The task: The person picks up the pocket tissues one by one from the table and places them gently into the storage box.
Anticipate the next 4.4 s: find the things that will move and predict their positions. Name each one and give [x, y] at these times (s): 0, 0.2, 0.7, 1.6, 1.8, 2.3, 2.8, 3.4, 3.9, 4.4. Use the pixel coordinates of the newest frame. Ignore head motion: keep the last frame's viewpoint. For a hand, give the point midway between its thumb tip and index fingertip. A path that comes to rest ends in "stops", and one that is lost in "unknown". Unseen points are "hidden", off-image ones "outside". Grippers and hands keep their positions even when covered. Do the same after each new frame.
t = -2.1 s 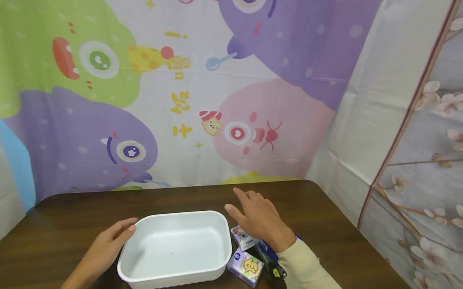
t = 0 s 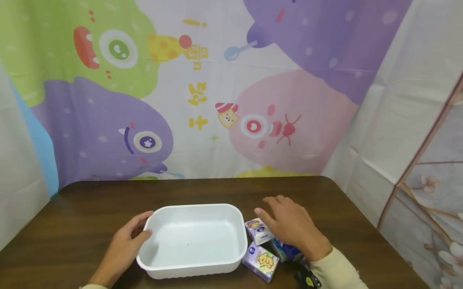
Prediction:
right hand: [257, 202] [259, 203] [266, 207] [268, 211] [268, 212] [267, 218] [265, 218] [263, 221] stops

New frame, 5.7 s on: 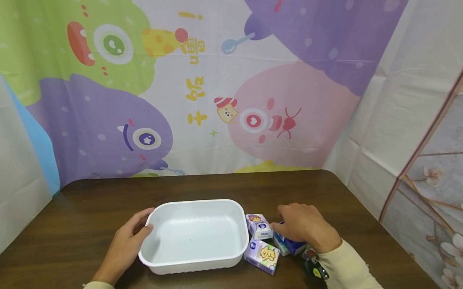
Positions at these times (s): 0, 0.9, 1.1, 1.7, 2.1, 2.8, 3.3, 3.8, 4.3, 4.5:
dark blue pocket tissue pack: [292, 242] [290, 240] [289, 238] [285, 234] [280, 229] [276, 224] [276, 224] [273, 221] [269, 218] [268, 218]
right hand: [271, 219] [271, 220] [270, 219] [267, 213] [267, 209] [267, 204] [268, 204] [265, 202] [263, 199] [262, 198]

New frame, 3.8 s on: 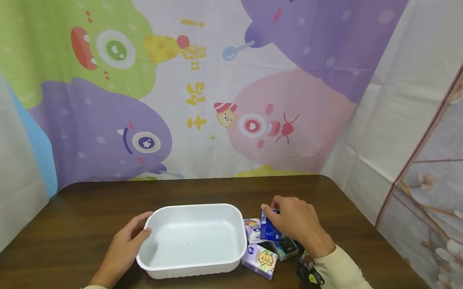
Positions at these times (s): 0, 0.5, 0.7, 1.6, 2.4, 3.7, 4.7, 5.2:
dark blue pocket tissue pack: [271, 226] [267, 222] [266, 222] [245, 220] [228, 226] [208, 235] [194, 240] [189, 245]
right hand: [264, 206] [262, 203] [260, 202] [243, 200] [229, 205] [209, 213] [198, 216] [193, 221]

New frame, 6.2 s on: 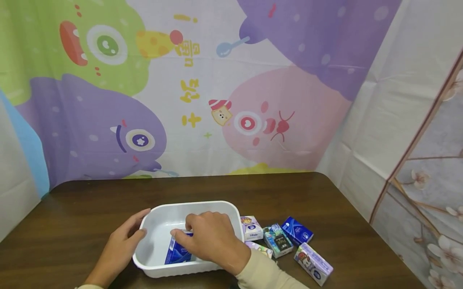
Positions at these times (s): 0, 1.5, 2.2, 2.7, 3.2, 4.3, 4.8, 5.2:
right hand: [183, 228] [178, 232] [192, 221] [199, 217] [214, 209] [235, 206] [239, 203] [244, 203]

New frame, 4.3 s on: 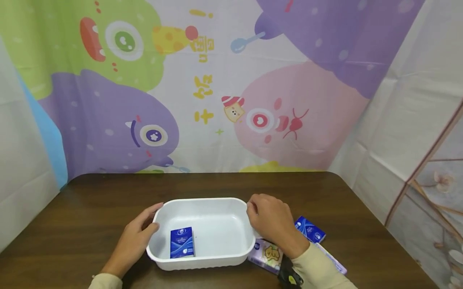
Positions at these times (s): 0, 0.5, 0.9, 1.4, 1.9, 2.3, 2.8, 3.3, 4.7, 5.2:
right hand: [246, 204] [250, 200] [255, 201] [255, 201] [256, 207] [254, 211] stops

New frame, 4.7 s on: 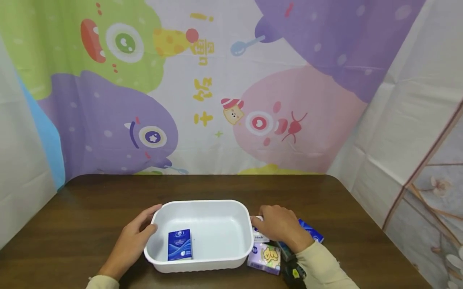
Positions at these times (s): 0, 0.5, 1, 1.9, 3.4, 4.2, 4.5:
lilac and white cartoon tissue pack: [260, 230] [260, 229] [259, 228] [259, 226] [259, 224] stops
right hand: [252, 216] [251, 214] [252, 212] [251, 210] [254, 207] [255, 204] [256, 202]

